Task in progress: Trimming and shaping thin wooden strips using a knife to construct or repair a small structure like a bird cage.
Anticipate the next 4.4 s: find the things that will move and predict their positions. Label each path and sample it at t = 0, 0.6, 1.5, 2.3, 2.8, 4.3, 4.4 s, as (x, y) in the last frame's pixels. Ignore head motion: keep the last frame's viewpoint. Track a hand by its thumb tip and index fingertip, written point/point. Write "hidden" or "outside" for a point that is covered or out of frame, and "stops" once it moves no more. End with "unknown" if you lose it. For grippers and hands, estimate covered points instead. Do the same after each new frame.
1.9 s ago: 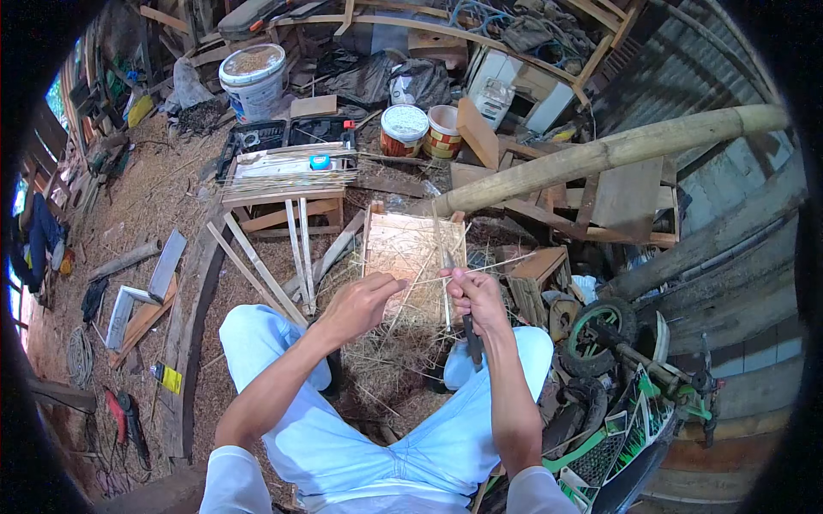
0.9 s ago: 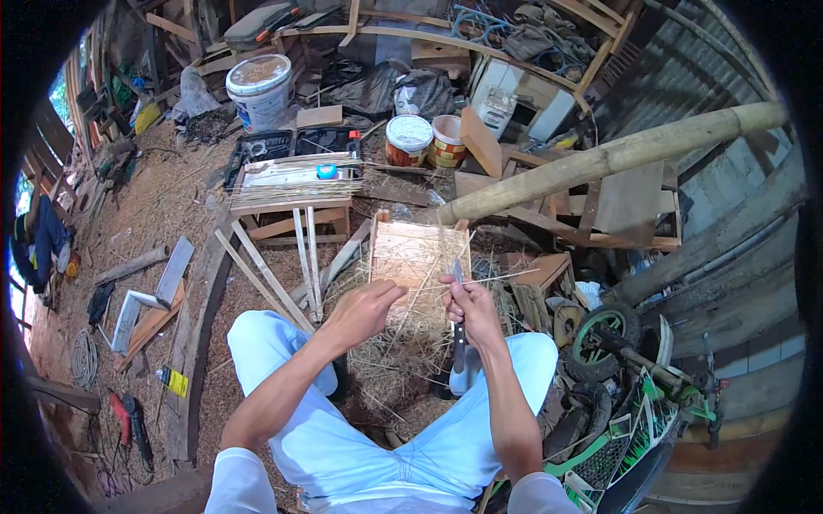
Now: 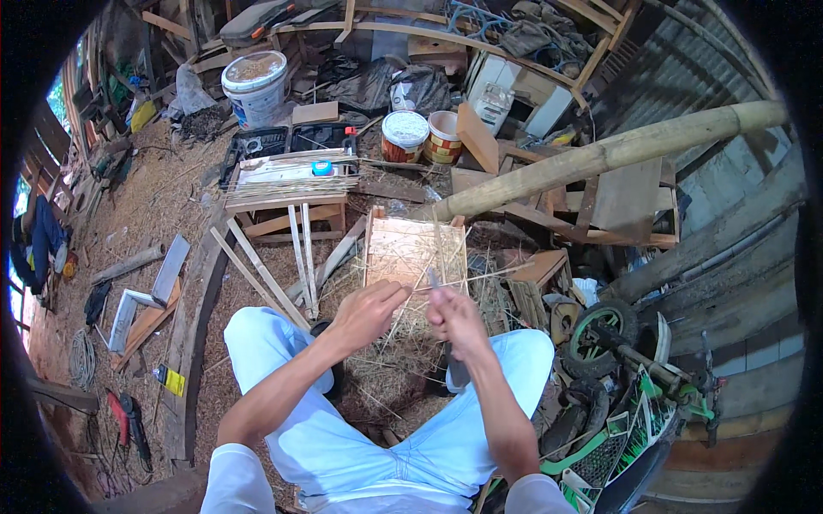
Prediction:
knife with dark handle: (442, 319) (505, 308) (448, 292) (449, 292) (438, 301) (510, 292) (504, 293)
thin bamboo strip: (468, 279) (452, 280) (399, 202) (412, 224) (373, 211) (462, 285) (460, 284)
left hand: (388, 304)/(408, 288) (370, 298)/(389, 283) (391, 261)/(393, 257) (410, 288)/(410, 286) (402, 260)/(400, 257) (414, 312)/(422, 304) (418, 306)/(426, 296)
right hand: (433, 288)/(422, 290) (510, 266)/(498, 263) (448, 287)/(453, 283) (444, 272)/(435, 265) (413, 294)/(418, 289) (516, 254)/(513, 260) (509, 255)/(506, 260)

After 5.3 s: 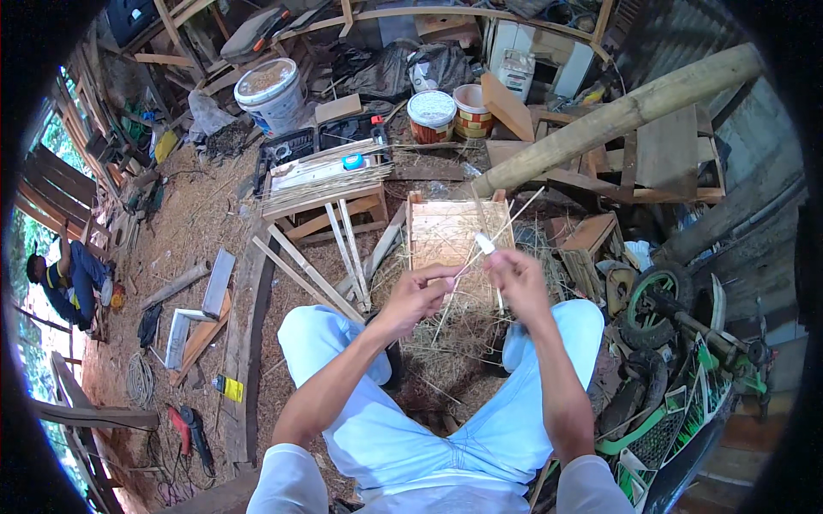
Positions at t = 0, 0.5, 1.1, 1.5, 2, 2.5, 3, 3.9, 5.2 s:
knife with dark handle: (502, 270) (487, 284) (492, 275) (546, 263) (508, 277) (533, 284) (548, 266) (528, 281) (494, 304)
thin bamboo strip: (489, 243) (489, 248) (487, 245) (477, 252) (488, 255) (491, 262) (483, 270) (502, 266) (506, 263)
left hand: (452, 278)/(463, 267) (454, 281)/(463, 271) (455, 277)/(466, 266) (442, 287)/(454, 276) (447, 289)/(459, 278) (447, 293)/(461, 285) (442, 293)/(455, 284) (456, 307)/(468, 302) (465, 294)/(471, 290)
right hand: (492, 255)/(484, 265) (472, 273)/(467, 284) (483, 261)/(476, 271) (549, 226)/(540, 236) (501, 250)/(492, 258) (520, 244)/(504, 245) (557, 222)/(546, 223) (535, 245)/(520, 230) (483, 277)/(467, 274)

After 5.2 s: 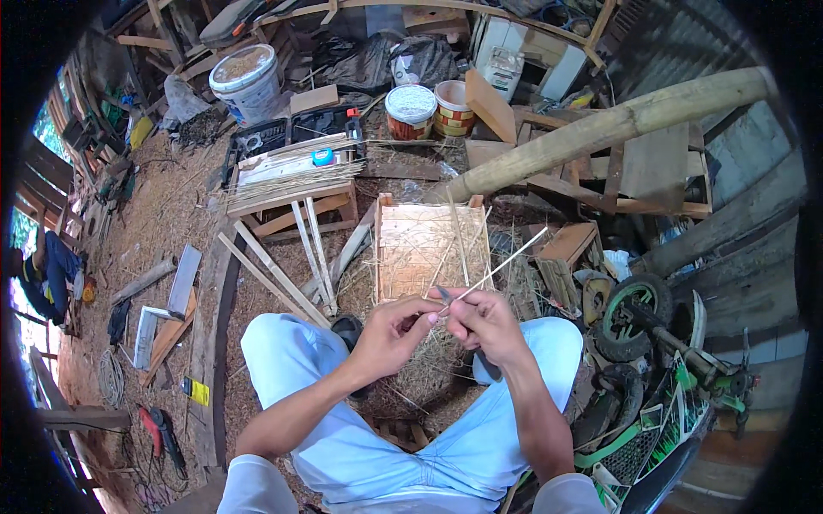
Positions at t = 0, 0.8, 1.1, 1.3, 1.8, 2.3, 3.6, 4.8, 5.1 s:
knife with dark handle: (467, 326) (478, 314) (523, 299) (549, 297) (465, 319) (527, 294) (471, 321) (476, 323) (462, 314)
thin bamboo strip: (482, 281) (472, 282) (477, 290) (460, 279) (468, 279) (466, 293) (463, 281) (444, 291) (441, 287)
left hand: (436, 314)/(442, 309) (431, 312)/(441, 308) (430, 320)/(438, 322) (420, 312)/(429, 313) (427, 310)/(436, 309) (425, 319)/(434, 323) (429, 316)/(438, 322) (426, 311)/(442, 293) (421, 306)/(435, 287)
right hand: (455, 298)/(439, 291) (469, 279)/(458, 283) (533, 247)/(517, 251) (564, 244)/(544, 235) (448, 290)/(434, 295) (534, 245)/(519, 248) (462, 285)/(444, 286) (471, 284)/(453, 285) (453, 298)/(447, 304)

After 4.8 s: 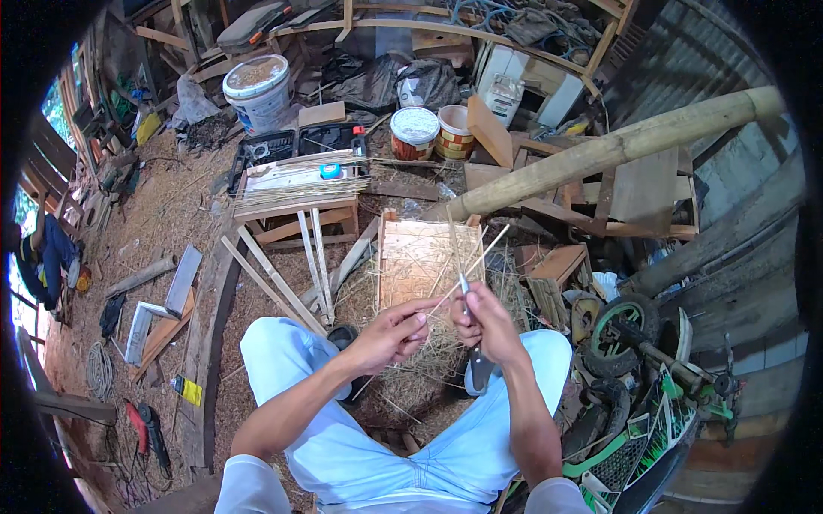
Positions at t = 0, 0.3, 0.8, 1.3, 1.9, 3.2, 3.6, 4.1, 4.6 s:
knife with dark handle: (472, 328) (459, 320) (498, 319) (473, 321) (525, 304) (523, 302) (466, 320) (463, 311) (458, 322)
thin bamboo strip: (444, 298) (441, 295) (453, 305) (449, 315) (447, 321) (447, 326) (437, 308) (435, 301) (426, 303)
left hand: (428, 315)/(442, 300) (422, 310)/(435, 295) (429, 320)/(446, 308) (445, 317)/(456, 308) (440, 325)/(453, 321) (440, 325)/(443, 336) (432, 308)/(438, 313) (429, 307)/(434, 313) (425, 301)/(432, 309)
right hand: (469, 292)/(452, 293) (451, 305)/(445, 311) (486, 285)/(478, 290) (466, 301)/(456, 300) (525, 266)/(515, 270) (526, 265)/(516, 274) (455, 303)/(449, 306) (455, 295)/(455, 289) (460, 297)/(455, 295)

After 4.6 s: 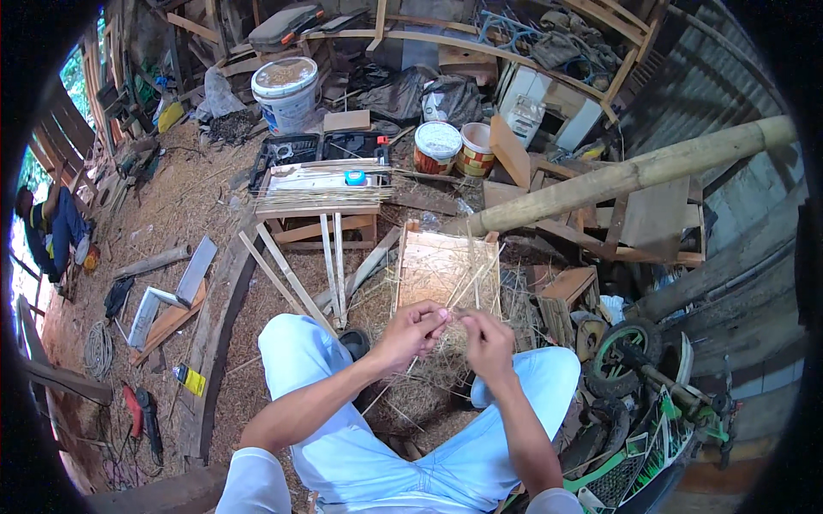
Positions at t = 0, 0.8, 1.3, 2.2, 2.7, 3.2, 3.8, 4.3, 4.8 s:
knife with dark handle: (476, 332) (501, 312) (518, 324) (493, 331) (491, 314) (518, 330) (462, 440) (464, 437) (467, 434)
thin bamboo strip: (446, 311) (452, 325) (445, 312) (447, 289) (464, 306) (461, 336) (474, 364) (476, 377) (489, 382)
left hand: (446, 309)/(451, 318) (451, 320)/(455, 332) (449, 314)/(453, 321) (439, 287)/(449, 277) (458, 305)/(459, 309) (415, 371)/(416, 371) (422, 414)/(428, 411) (416, 424)/(420, 414) (418, 433)/(425, 422)
right hand: (480, 308)/(475, 305) (487, 296)/(488, 292) (523, 285)/(515, 278) (493, 303)/(484, 293) (498, 282)/(480, 275) (533, 298)/(513, 303) (459, 402)/(436, 391) (451, 405)/(430, 393) (459, 401)/(436, 399)

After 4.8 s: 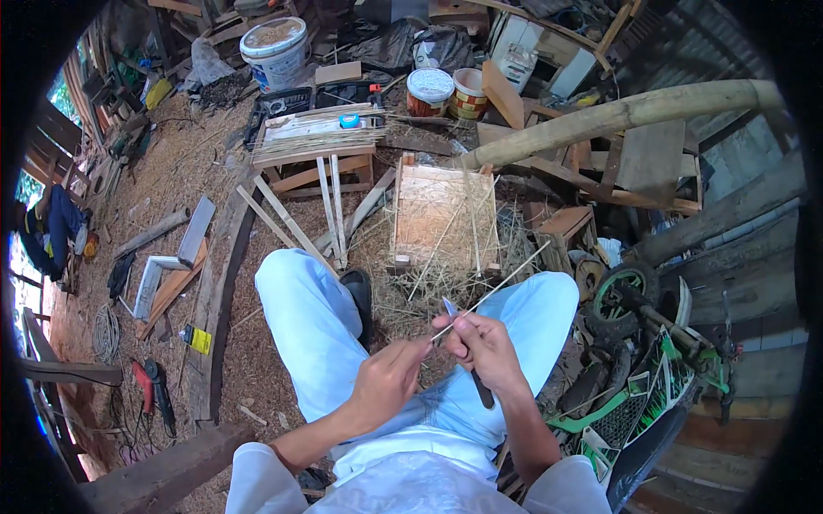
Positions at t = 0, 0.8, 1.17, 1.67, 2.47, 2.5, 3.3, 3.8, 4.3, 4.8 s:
knife with dark handle: (468, 351) (481, 341) (485, 336) (537, 320) (494, 336) (493, 340) (486, 351) (489, 339) (463, 318) (471, 287)
thin bamboo strip: (487, 296) (496, 290) (489, 292) (468, 275) (504, 164) (502, 162) (521, 161) (519, 173) (463, 155) (399, 166)
left hand: (419, 353)/(425, 340) (422, 337)/(431, 326) (413, 340)/(426, 326) (398, 328)/(400, 323) (468, 292)/(465, 260) (470, 294)/(465, 260) (487, 328)/(466, 265) (469, 328)/(458, 280) (438, 257)/(442, 245) (425, 243)/(426, 233)
right hand: (459, 315)/(435, 316) (471, 299)/(444, 308) (476, 292)/(453, 301) (549, 265)/(524, 268) (476, 333)/(480, 263) (474, 335)/(479, 264) (465, 353)/(476, 270) (469, 343)/(471, 268) (463, 318)/(443, 319) (453, 298)/(451, 284)

